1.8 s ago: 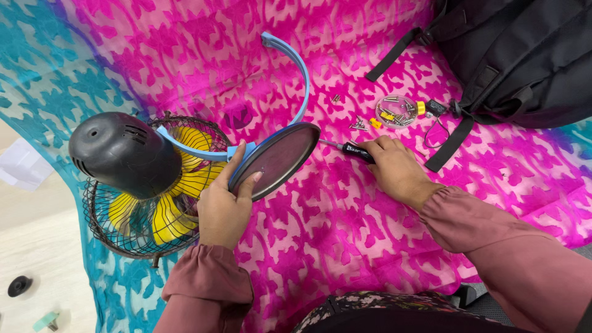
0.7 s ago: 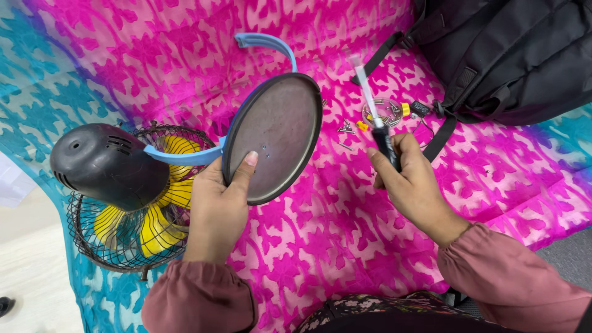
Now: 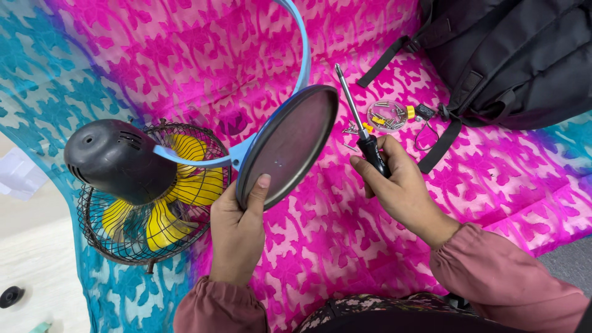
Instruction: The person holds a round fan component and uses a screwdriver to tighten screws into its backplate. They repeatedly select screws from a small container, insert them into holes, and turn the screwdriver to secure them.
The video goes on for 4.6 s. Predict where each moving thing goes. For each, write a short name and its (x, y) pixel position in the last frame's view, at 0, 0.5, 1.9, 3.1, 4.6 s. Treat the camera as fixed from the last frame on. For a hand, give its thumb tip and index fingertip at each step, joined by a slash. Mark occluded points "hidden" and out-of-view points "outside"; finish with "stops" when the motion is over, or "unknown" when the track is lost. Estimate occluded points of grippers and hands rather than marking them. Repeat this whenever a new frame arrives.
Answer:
round fan base with blue bracket: (287, 148) (276, 161) (284, 117) (290, 142) (238, 126)
black-handled screwdriver: (368, 146) (353, 148) (359, 126) (368, 101) (345, 155)
left hand: (264, 179)/(270, 178) (254, 163)/(249, 160) (239, 145)/(253, 132) (254, 161)/(264, 159) (236, 159)/(228, 143)
right hand: (354, 160)/(365, 158) (346, 164)/(348, 141) (342, 142)/(347, 142) (343, 133)/(346, 114) (348, 168)/(350, 150)

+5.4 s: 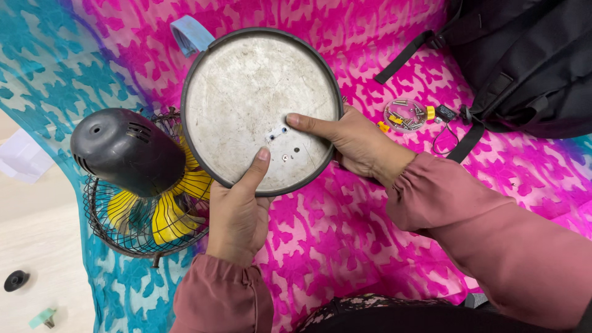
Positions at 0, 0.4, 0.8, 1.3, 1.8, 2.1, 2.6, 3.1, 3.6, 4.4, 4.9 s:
round fan base with blue bracket: (262, 112) (264, 110) (268, 112) (265, 114) (235, 111) (235, 110) stops
left hand: (264, 156)/(256, 135) (261, 153)/(256, 129) (266, 154)/(256, 134) (275, 160)/(253, 132) (254, 150)/(227, 127) stops
right hand: (295, 122)/(291, 109) (303, 124)/(293, 111) (306, 126)/(295, 111) (370, 108)/(356, 121) (372, 140)/(371, 132) (360, 131)/(360, 124) (351, 115)/(347, 94) (373, 137)/(391, 110) (406, 112)/(407, 104) (416, 112)/(409, 108) (399, 116)/(389, 110)

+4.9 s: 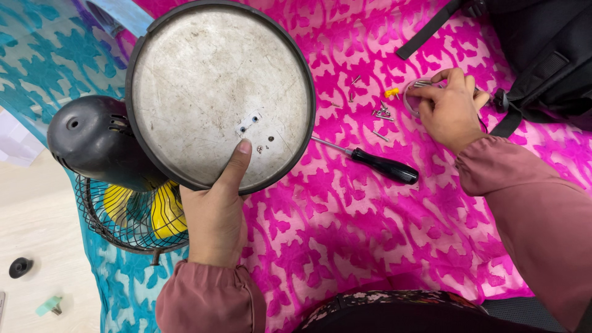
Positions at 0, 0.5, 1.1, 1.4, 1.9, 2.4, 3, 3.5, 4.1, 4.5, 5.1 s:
right hand: (421, 103)/(409, 96) (413, 103)/(410, 96) (410, 107)/(410, 98) (413, 107)/(410, 101) (411, 103)/(413, 94) (409, 97)/(409, 93) (408, 100)/(406, 96) (409, 101)/(409, 99) (423, 98)/(418, 93) (414, 109)/(416, 102) (418, 107)/(424, 105)

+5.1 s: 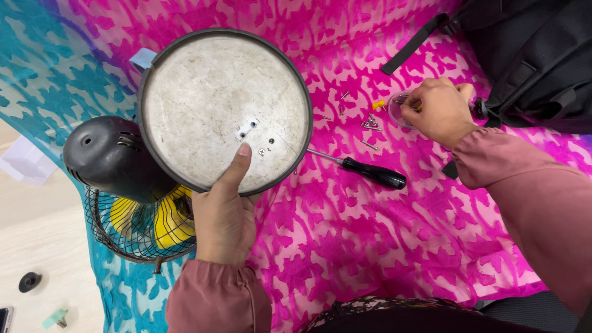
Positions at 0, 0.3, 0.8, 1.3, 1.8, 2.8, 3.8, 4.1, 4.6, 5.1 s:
small silver screw: hidden (393, 63) (321, 85) (260, 127) (259, 128) (263, 124) (260, 128) (256, 126) (255, 127) (257, 130)
left hand: (246, 151)/(223, 129) (237, 154)/(212, 131) (244, 156)/(219, 131) (252, 156)/(231, 130) (254, 153)/(238, 130) (257, 153)/(242, 134) (250, 155)/(233, 131) stops
right hand: (404, 113)/(410, 111) (401, 63)/(398, 71) (337, 79)/(327, 90) (268, 130)/(270, 122) (263, 131)/(271, 122) (270, 128)/(275, 121) (287, 117)/(279, 109) (293, 134)/(281, 117) (270, 144)/(261, 129) (267, 134)/(271, 130)

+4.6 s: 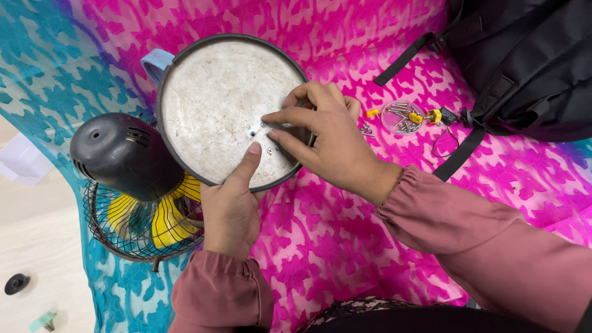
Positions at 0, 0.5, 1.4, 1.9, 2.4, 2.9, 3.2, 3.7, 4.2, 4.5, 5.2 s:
round fan base with blue bracket: (236, 114) (237, 114) (234, 114) (230, 115) (234, 117) (228, 119) (218, 116) (220, 113) (223, 112) (228, 106) (238, 107)
small silver screw: (263, 123) (264, 127) (257, 126) (257, 127) (330, 115) (380, 107) (403, 103) hidden hidden hidden hidden
left hand: (255, 150)/(237, 127) (257, 151)/(239, 128) (253, 153)/(238, 130) (250, 152)/(234, 129) (251, 156)/(231, 134) (245, 156)/(230, 136) (237, 154)/(223, 137) (240, 150)/(223, 134) (242, 147)/(225, 132) (248, 143)/(229, 121) (258, 150)/(223, 123)
right hand: (276, 139)/(268, 125) (273, 131)/(276, 128) (260, 126)/(267, 125) (261, 131)/(268, 128) (261, 135)/(270, 135) (311, 89)/(310, 90) (408, 95)/(405, 100) (399, 122)/(411, 115) (402, 116)/(425, 115) (388, 134)/(403, 122) (409, 137)/(421, 127)

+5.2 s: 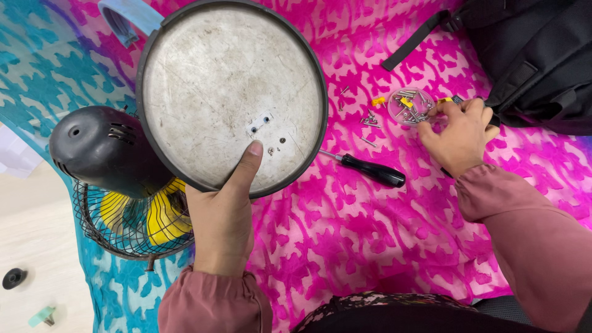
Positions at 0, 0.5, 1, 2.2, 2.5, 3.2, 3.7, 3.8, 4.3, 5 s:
right hand: (422, 127)/(435, 117) (428, 123)/(431, 110) (434, 109)/(431, 102) (413, 111)/(432, 103) (412, 113)/(428, 104) (404, 101)/(398, 96) (395, 100)/(400, 92) (396, 103)/(402, 95) (382, 126)/(379, 117) (388, 123)/(391, 116)

